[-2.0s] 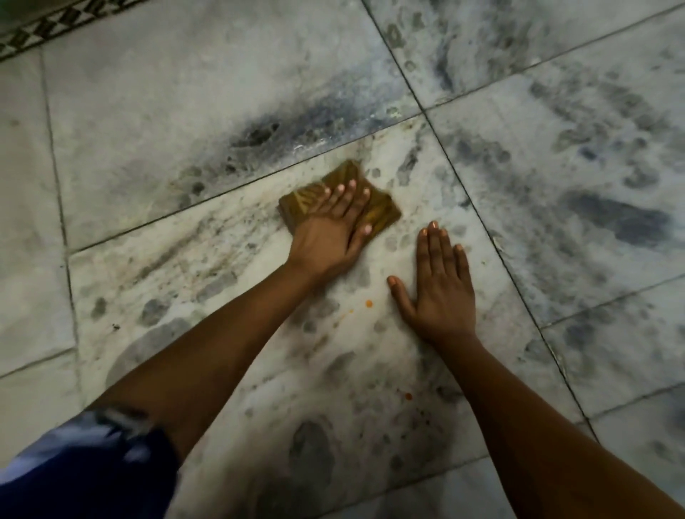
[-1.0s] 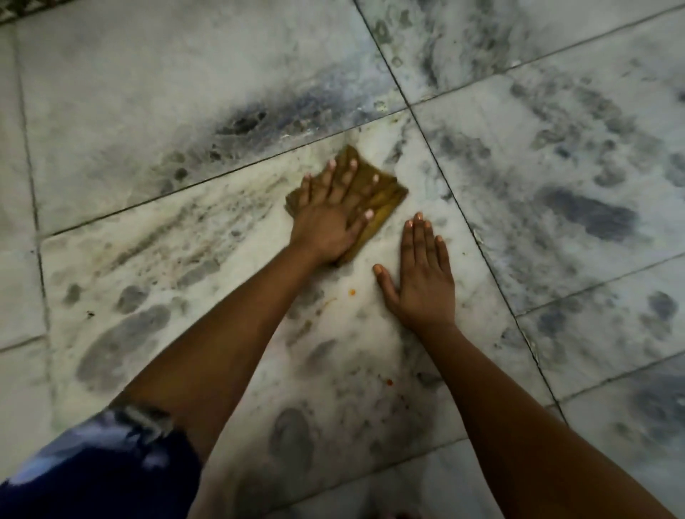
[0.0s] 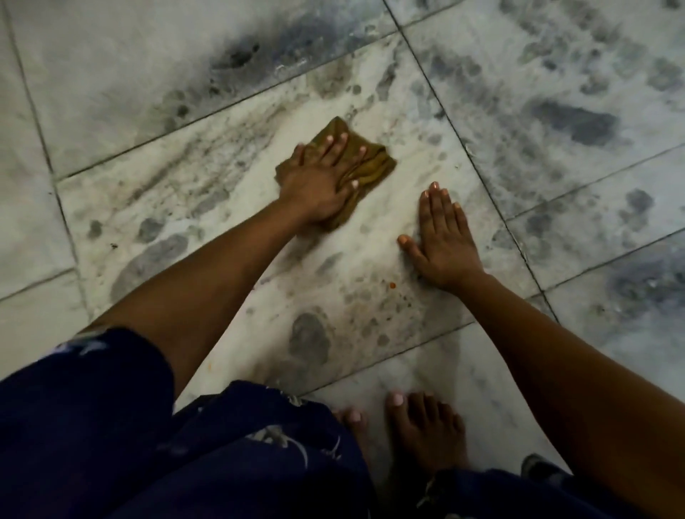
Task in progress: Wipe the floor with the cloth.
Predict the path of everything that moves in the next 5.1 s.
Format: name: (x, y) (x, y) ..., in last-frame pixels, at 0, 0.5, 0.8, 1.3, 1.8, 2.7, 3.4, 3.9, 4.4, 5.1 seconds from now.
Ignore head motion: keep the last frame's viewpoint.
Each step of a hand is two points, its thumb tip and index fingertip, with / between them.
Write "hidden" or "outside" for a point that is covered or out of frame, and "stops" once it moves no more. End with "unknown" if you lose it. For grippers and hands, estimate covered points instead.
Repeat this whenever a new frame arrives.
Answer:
mustard-yellow patterned cloth: (336, 171) (327, 212) (314, 280) (301, 280) (298, 229) (248, 272) (190, 268) (235, 348) (228, 368) (224, 400)
left hand: (358, 181)/(361, 145) (351, 234)/(356, 195) (329, 308)/(342, 274) (323, 303)/(324, 267) (324, 249)/(322, 213) (271, 287)/(263, 255) (209, 269)/(184, 245) (259, 359)/(239, 324) (258, 381)/(235, 347) (252, 415)/(232, 377)
right hand: (404, 235)/(427, 190) (402, 237)/(426, 191) (402, 236)/(427, 191) (382, 228)/(397, 184) (370, 227)/(387, 184) (334, 225)/(343, 185) (315, 235)/(315, 196) (296, 255)/(293, 210) (292, 264)/(288, 218) (292, 265)/(289, 218)

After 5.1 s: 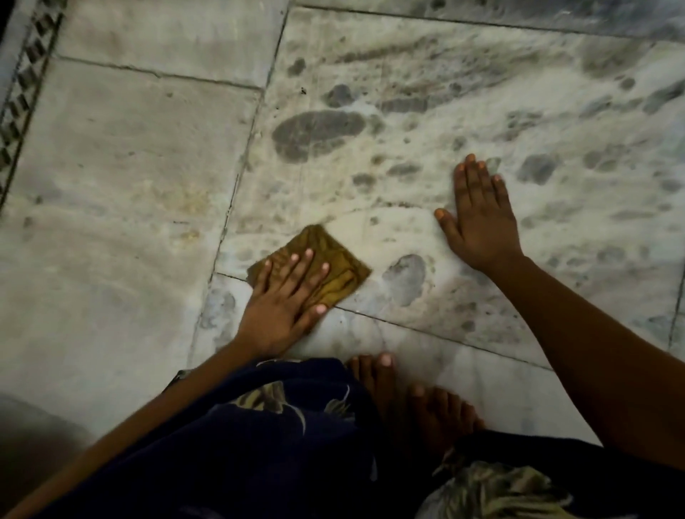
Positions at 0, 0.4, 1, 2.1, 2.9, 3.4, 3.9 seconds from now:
mustard-yellow patterned cloth: (309, 274) (347, 156) (295, 150) (418, 287) (426, 283) (424, 274) (511, 304)
left hand: (323, 301)/(324, 263) (368, 177)/(365, 145) (320, 157)/(310, 124) (419, 318)/(443, 292) (428, 313)/(454, 290) (426, 300)/(445, 271) (511, 339)/(534, 307)
right hand: (439, 209)/(462, 166) (438, 208)/(462, 167) (437, 209)/(462, 166) (559, 271)/(588, 229) (617, 296)/(650, 258) (616, 292)/(645, 259) (627, 291)/(648, 257)

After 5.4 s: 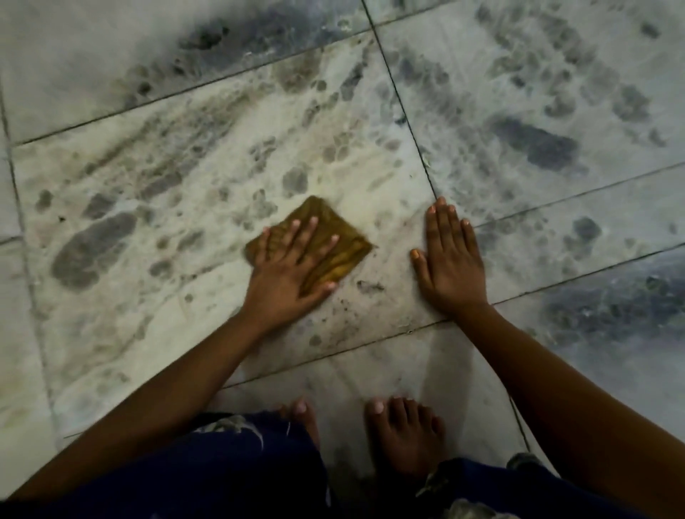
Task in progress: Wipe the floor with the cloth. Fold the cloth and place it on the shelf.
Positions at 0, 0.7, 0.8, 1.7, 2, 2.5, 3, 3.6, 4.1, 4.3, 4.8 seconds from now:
mustard-yellow patterned cloth: (309, 247) (311, 290) (316, 311) (198, 160) (96, 28) hidden hidden hidden hidden hidden hidden
left hand: (335, 279)/(333, 234) (327, 319)/(342, 288) (332, 338)/(345, 306) (140, 133)/(180, 114) outside unknown
right hand: (414, 247)/(433, 209) (412, 251)/(430, 205) (406, 250)/(424, 204) (271, 122)/(285, 70) outside unknown

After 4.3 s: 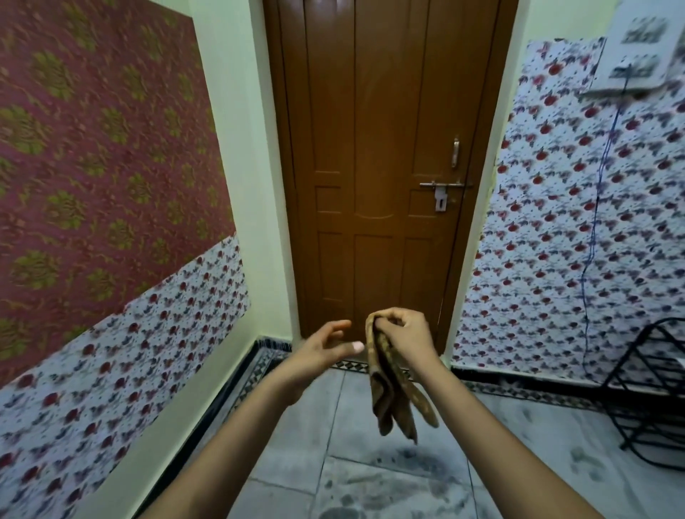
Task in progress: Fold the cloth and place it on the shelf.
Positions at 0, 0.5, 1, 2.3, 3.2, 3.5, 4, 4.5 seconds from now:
mustard-yellow patterned cloth: (394, 380) (397, 358) (398, 358) (377, 346) (381, 360) (376, 343) (423, 343) (413, 290)
left hand: (369, 340)/(354, 321) (385, 295)/(387, 296) (381, 278)/(388, 281) (370, 292)/(360, 268) (357, 290)/(368, 283) (361, 279)/(365, 293) (425, 284)/(416, 289) (386, 207)/(389, 217)
right hand: (375, 318)/(368, 318) (411, 304)/(407, 303) (430, 320)/(430, 322) (385, 294)/(373, 276) (394, 303)/(389, 291) (400, 294)/(399, 288) (429, 279)/(427, 263) (469, 316)/(430, 307)

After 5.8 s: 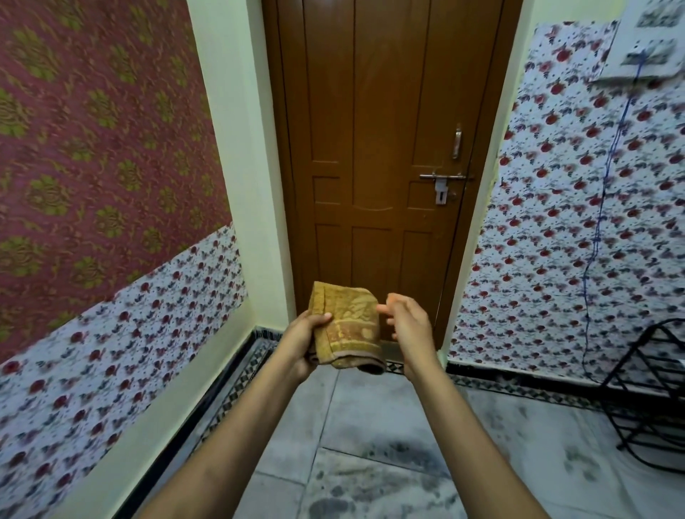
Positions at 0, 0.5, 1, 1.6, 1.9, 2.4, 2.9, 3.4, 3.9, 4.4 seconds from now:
mustard-yellow patterned cloth: (348, 325) (356, 373) (429, 388) (661, 391) outside outside outside outside outside outside
left hand: (333, 319)/(333, 310) (339, 361)/(338, 352) (410, 371)/(406, 360) (637, 366)/(619, 358) outside outside outside outside outside outside
right hand: (387, 295)/(384, 294) (368, 363)/(367, 354) (443, 379)/(439, 375) (679, 381)/(672, 378) outside outside outside outside outside outside

